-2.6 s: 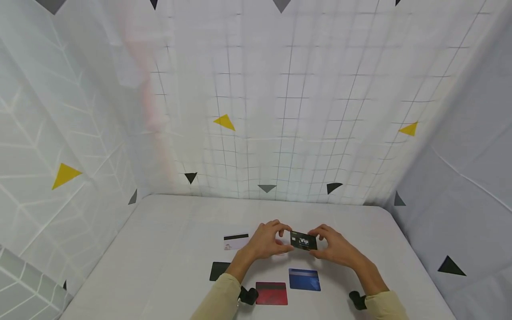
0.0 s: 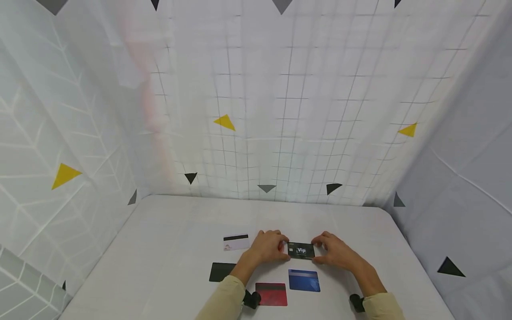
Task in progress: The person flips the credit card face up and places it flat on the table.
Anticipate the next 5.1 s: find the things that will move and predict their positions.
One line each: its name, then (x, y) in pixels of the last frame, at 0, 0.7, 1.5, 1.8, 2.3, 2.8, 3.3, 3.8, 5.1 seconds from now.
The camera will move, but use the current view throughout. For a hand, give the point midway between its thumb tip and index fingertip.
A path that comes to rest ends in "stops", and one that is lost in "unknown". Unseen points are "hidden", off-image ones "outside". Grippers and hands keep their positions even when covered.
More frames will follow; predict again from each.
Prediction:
blue VIP card: (304, 280) (304, 280) (304, 280) (304, 280) (304, 281) (304, 280) (304, 279) (304, 275) (304, 269)
left hand: (294, 251) (292, 252) (299, 272) (299, 279) (298, 281) (299, 280) (300, 279) (300, 274) (298, 271)
right hand: (317, 254) (316, 257) (319, 278) (319, 282) (319, 283) (320, 283) (319, 283) (317, 279) (316, 270)

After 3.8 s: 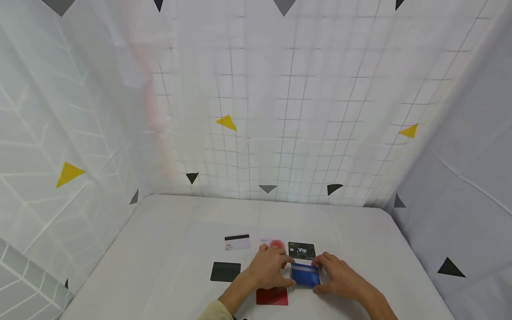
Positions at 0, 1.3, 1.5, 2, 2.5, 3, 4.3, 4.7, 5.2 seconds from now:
blue VIP card: (305, 275) (305, 268) (304, 268) (304, 265) (302, 263) (300, 261) (303, 258) (305, 260) (305, 263)
left hand: (301, 274) (299, 271) (299, 271) (300, 270) (303, 271) (306, 272) (304, 267) (299, 265) (299, 263)
right hand: (318, 279) (317, 270) (317, 269) (314, 264) (308, 261) (304, 261) (304, 260) (302, 261) (302, 265)

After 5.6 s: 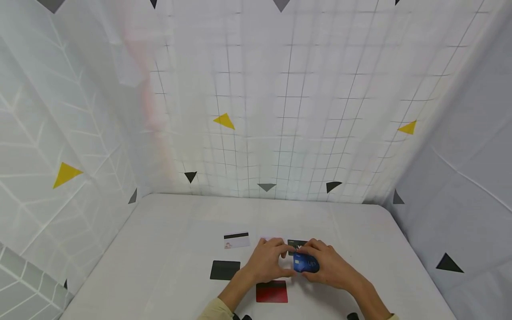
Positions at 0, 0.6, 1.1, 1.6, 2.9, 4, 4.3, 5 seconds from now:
blue VIP card: (306, 262) (309, 262) (305, 265) (308, 271) (309, 274) (308, 274) (303, 277) (303, 277)
left hand: (301, 263) (301, 265) (300, 265) (300, 267) (300, 275) (300, 275) (297, 273) (275, 277)
right hand: (304, 264) (307, 267) (314, 269) (316, 271) (318, 277) (318, 277) (312, 274) (291, 282)

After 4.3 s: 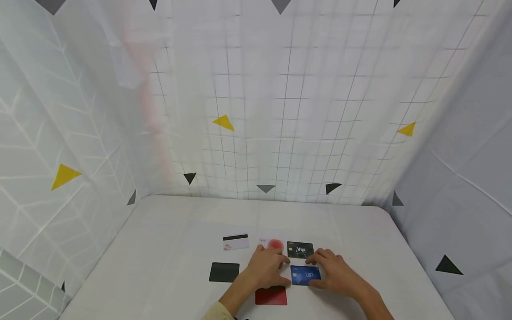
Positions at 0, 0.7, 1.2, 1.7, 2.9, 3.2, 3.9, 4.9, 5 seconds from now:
red VIP card: (271, 295) (271, 295) (271, 295) (271, 292) (271, 287) (271, 283) (273, 274) (274, 266) (275, 265)
left hand: (297, 274) (274, 279) (266, 290) (266, 293) (268, 289) (267, 284) (267, 279) (277, 274) (278, 274)
right hand: (312, 276) (290, 284) (287, 292) (285, 294) (286, 291) (286, 286) (286, 275) (281, 265) (280, 265)

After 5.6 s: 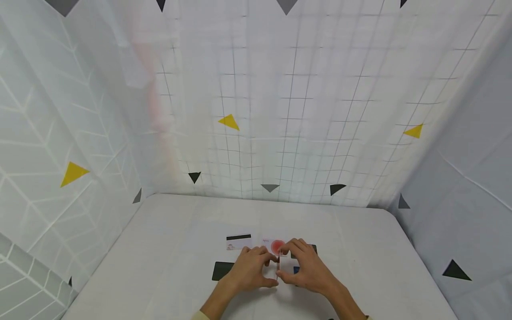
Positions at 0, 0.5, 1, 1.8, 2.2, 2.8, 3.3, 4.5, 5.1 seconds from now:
left hand: (283, 274) (284, 272) (280, 267) (279, 263) (280, 264) (280, 265) (275, 264) (271, 272) (270, 273)
right hand: (282, 264) (283, 264) (282, 262) (282, 266) (283, 266) (283, 267) (283, 266) (282, 274) (284, 274)

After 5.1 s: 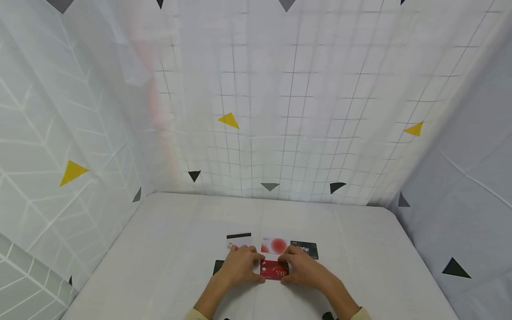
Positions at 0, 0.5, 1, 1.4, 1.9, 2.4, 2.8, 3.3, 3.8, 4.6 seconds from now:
plain dark card with magnetic stripe: (218, 266) (218, 266) (218, 266) (218, 266) (218, 266) (218, 266) (229, 274) (230, 271) (230, 272) (237, 272)
left hand: (270, 271) (271, 271) (270, 269) (259, 261) (241, 260) (225, 271) stops
right hand: (284, 273) (284, 273) (282, 272) (268, 267) (248, 267) (241, 272) stops

